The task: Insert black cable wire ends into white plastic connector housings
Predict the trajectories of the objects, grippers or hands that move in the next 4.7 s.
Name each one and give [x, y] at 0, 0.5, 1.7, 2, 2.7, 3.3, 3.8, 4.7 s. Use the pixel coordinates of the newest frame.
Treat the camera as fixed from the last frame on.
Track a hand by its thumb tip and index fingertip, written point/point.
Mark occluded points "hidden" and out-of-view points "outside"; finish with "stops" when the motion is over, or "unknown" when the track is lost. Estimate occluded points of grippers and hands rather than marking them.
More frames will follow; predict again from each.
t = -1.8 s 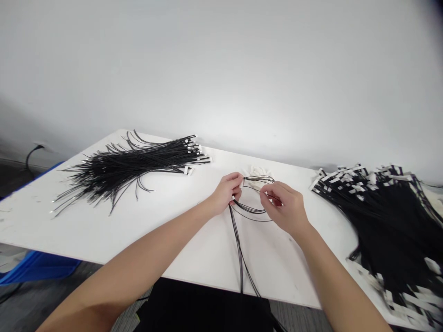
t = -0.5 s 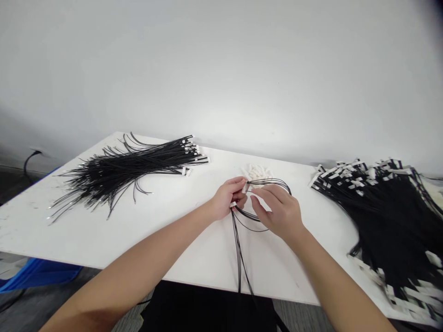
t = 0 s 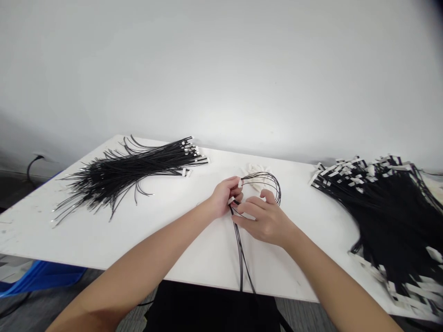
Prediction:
left hand: [243, 179]/[240, 186] [242, 179]/[239, 185] [241, 177]/[236, 184] [241, 176]/[233, 183] [241, 173]/[237, 181] [243, 174]/[237, 183] [242, 174]/[236, 183] [232, 169]/[229, 176]
right hand: [243, 214]/[239, 218] [244, 212]/[241, 216] [322, 160]/[311, 161] [306, 162]/[299, 159] [262, 191]/[263, 194] [261, 191]/[262, 193] [261, 192]/[260, 194] [328, 170]/[329, 174]

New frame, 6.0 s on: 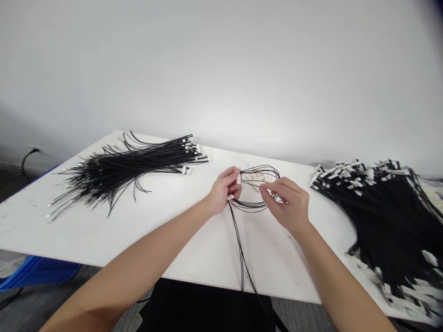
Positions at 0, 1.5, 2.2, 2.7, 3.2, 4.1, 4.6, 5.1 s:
right hand: [265, 191]/[261, 188] [262, 192]/[257, 189] [243, 208]/[241, 211] [242, 206]/[238, 210] [243, 204]/[239, 210] [257, 193]/[255, 188] [305, 166]/[303, 168] [298, 167]/[294, 163]

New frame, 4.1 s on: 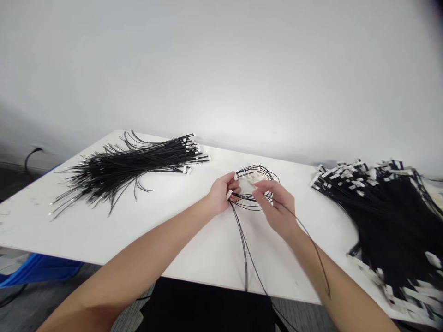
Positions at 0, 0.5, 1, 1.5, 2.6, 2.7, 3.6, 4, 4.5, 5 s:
black multi-wire cable with white connectors: [249, 198] [248, 200] [249, 204] [249, 207] [249, 209] [249, 209] [247, 201] [248, 201] stops
left hand: [237, 173]/[232, 181] [238, 173]/[233, 180] [241, 172]/[236, 180] [243, 173]/[240, 181] [247, 177]/[240, 185] [247, 177]/[241, 186] [242, 175]/[238, 181] stops
right hand: [257, 193]/[256, 187] [307, 165]/[305, 168] [299, 167]/[295, 163] [260, 190]/[257, 191] [260, 192]/[257, 191] [259, 193]/[256, 192] [244, 211]/[238, 218] [245, 212]/[242, 212] [324, 165]/[317, 168] [310, 163]/[301, 162]

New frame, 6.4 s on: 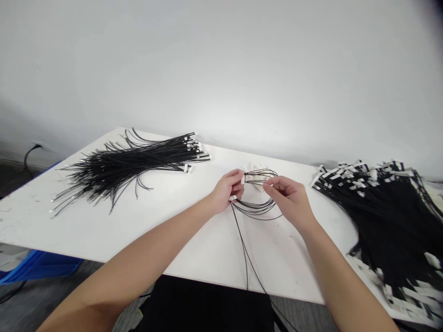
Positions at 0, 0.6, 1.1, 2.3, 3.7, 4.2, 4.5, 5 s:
black multi-wire cable with white connectors: [251, 206] [251, 206] [251, 196] [249, 192] [249, 202] [250, 205] [250, 206] [251, 210]
left hand: [246, 173]/[239, 181] [245, 172]/[238, 180] [237, 168]/[232, 175] [232, 166]/[227, 174] [242, 171]/[236, 179] [245, 173]/[239, 181] [246, 173]/[240, 181] [248, 176]/[240, 183]
right hand: [265, 186]/[266, 188] [266, 184]/[268, 187] [318, 173]/[313, 173] [277, 192]/[279, 190] [266, 191]/[263, 188] [264, 192]/[261, 190] stops

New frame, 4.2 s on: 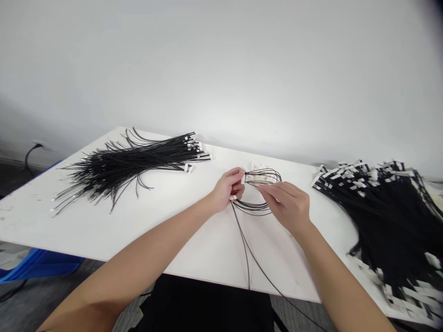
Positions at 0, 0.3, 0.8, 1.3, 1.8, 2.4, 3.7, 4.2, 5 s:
black multi-wire cable with white connectors: [251, 205] [251, 206] [252, 210] [251, 211] [251, 205] [251, 191] [252, 195] [251, 202] [251, 203]
left hand: [245, 172]/[240, 180] [247, 173]/[241, 181] [249, 176]/[241, 183] [249, 176]/[240, 183] [244, 171]/[237, 178] [235, 166]/[231, 173] [237, 167]/[233, 174] [243, 169]/[238, 177] [244, 170]/[239, 178]
right hand: [264, 192]/[261, 190] [264, 192]/[262, 191] [264, 192]/[260, 190] [261, 193]/[259, 193] [266, 191]/[264, 189] [244, 215]/[245, 216] [330, 164]/[328, 162] [267, 192]/[261, 189] [269, 190]/[264, 189]

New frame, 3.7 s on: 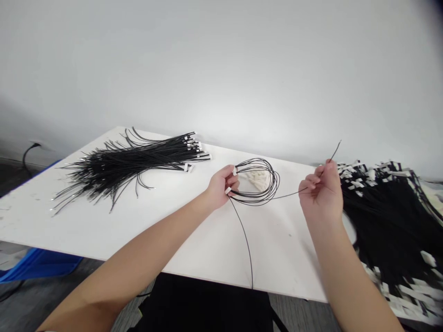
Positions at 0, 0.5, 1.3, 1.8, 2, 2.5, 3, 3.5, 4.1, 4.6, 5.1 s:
black multi-wire cable with white connectors: [252, 195] [251, 201] [251, 202] [251, 205] [250, 206] [250, 206] [251, 191] [252, 190] [252, 191] [255, 199] [254, 201]
left hand: [237, 167]/[232, 174] [243, 168]/[237, 177] [244, 170]/[238, 178] [248, 174]/[240, 181] [248, 174]/[241, 182] [247, 175]/[241, 182] [234, 165]/[229, 173] [233, 165]/[226, 174] [236, 166]/[230, 173] [244, 170]/[237, 178] [247, 172]/[240, 181]
right hand: [328, 164]/[327, 162] [266, 191]/[261, 189] [268, 189]/[264, 189] [266, 192]/[261, 191] [265, 192]/[261, 192] [263, 193]/[260, 194] [250, 207]/[243, 205] [277, 187]/[273, 187] [344, 167]/[327, 168] [277, 181]/[278, 182] [263, 195]/[262, 198]

